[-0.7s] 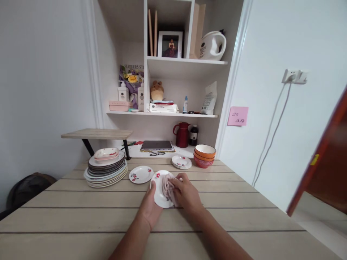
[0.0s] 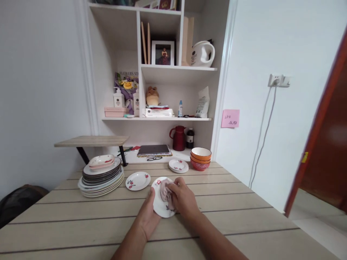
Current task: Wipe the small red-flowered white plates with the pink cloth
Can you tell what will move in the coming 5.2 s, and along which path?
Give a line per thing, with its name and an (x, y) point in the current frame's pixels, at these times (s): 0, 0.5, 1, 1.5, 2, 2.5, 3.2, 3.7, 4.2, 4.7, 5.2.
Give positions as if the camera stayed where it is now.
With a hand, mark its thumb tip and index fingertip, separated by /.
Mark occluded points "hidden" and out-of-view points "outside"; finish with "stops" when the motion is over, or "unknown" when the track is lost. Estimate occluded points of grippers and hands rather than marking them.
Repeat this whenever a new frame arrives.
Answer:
pink cloth: (167, 193) (165, 188) (158, 204) (161, 202) (164, 202) (167, 189) (165, 195) (161, 211) (172, 197) (165, 195) (165, 206)
left hand: (155, 187)/(165, 182) (160, 188)/(171, 186) (152, 186)/(162, 185) (157, 187)/(168, 187) (151, 185)/(162, 181) (160, 188)/(164, 183) (157, 187)/(169, 186) (152, 185)/(166, 185) (154, 186)/(168, 183) stops
right hand: (173, 191)/(166, 189) (171, 189)/(164, 182) (162, 203)/(155, 200) (163, 198)/(158, 195) (171, 205)/(165, 201) (173, 193)/(169, 188) (169, 194)/(166, 187) (165, 210)/(161, 205) (177, 196)/(173, 190) (168, 191)/(164, 185) (166, 201)/(161, 195)

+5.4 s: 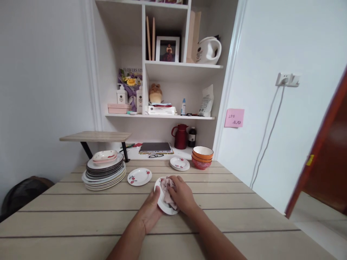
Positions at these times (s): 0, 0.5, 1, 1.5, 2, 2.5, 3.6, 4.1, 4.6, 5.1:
small white plate with red flowers: (167, 196) (163, 191) (164, 191) (162, 192) (160, 191) (165, 193) (170, 191) (170, 193) (168, 195) (169, 191)
pink cloth: (168, 191) (161, 191) (161, 191) (160, 189) (154, 191) (158, 194) (170, 189) (169, 187) (166, 186) (161, 184)
left hand: (160, 185)/(168, 180) (158, 186)/(158, 182) (160, 186)/(158, 182) (160, 187)/(157, 182) (154, 181)/(162, 181) (162, 187)/(161, 179) (161, 191)/(169, 185) (172, 198)/(175, 188) (170, 200)/(177, 190) (168, 197)/(172, 188)
right hand: (170, 188)/(167, 181) (186, 173)/(185, 171) (179, 176)/(169, 184) (176, 181)/(177, 186) (159, 198)/(155, 201) (178, 178)/(177, 175) (177, 180)/(168, 181) (177, 178)/(167, 182) (177, 179)/(166, 184) (179, 178)/(166, 180)

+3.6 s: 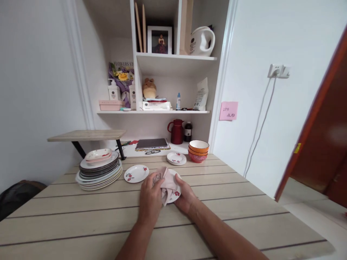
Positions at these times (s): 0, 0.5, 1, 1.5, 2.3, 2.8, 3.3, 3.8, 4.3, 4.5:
pink cloth: (167, 183) (166, 182) (163, 181) (159, 179) (161, 179) (168, 185) (162, 179) (168, 185) (155, 181) (160, 186)
left hand: (158, 186)/(166, 180) (170, 192)/(172, 182) (168, 194)/(175, 185) (166, 191)/(169, 182) (165, 191)/(170, 179) (168, 196)/(177, 188) (166, 191)/(169, 175) (167, 198)/(175, 186) (164, 191)/(164, 177) (166, 196)/(169, 184)

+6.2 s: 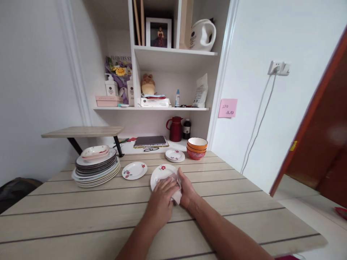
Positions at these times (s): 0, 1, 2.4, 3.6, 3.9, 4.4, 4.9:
pink cloth: (172, 190) (169, 186) (153, 179) (169, 184) (163, 180) (161, 178) (171, 184)
left hand: (168, 201)/(181, 188) (167, 201)/(179, 184) (158, 189)/(161, 173) (166, 195)/(175, 176) (162, 193)/(167, 172) (162, 190)/(166, 178) (169, 194)/(178, 185)

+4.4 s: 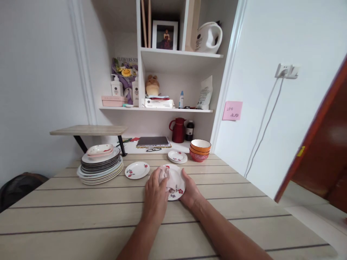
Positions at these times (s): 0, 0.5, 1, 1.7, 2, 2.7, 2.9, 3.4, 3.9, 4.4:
pink cloth: (164, 178) (174, 184) (165, 185) (166, 186) (166, 181) (160, 181) (165, 184) (172, 185) (172, 192) (175, 194)
left hand: (164, 191)/(169, 179) (172, 195)/(181, 186) (164, 191)/(170, 181) (167, 195)/(173, 185) (164, 190)/(169, 175) (159, 188)/(163, 176) (164, 193)/(169, 182) (171, 199)/(176, 180) (173, 200)/(180, 191) (174, 203)/(183, 191)

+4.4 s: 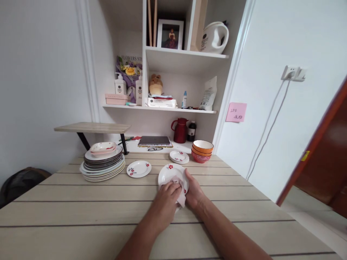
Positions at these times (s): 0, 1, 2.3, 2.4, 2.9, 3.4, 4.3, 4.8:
small white plate with red flowers: (173, 181) (167, 186) (173, 180) (174, 179) (172, 183) (168, 184) stops
pink cloth: (177, 194) (173, 185) (167, 189) (174, 191) (164, 186) (173, 188) (173, 186) (176, 190)
left hand: (176, 202)/(185, 191) (172, 195)/(179, 182) (172, 194)/(172, 180) (175, 197)/(178, 182) (169, 191)/(169, 175) (173, 193)/(179, 177) (169, 194)/(175, 176) (176, 201)/(186, 184)

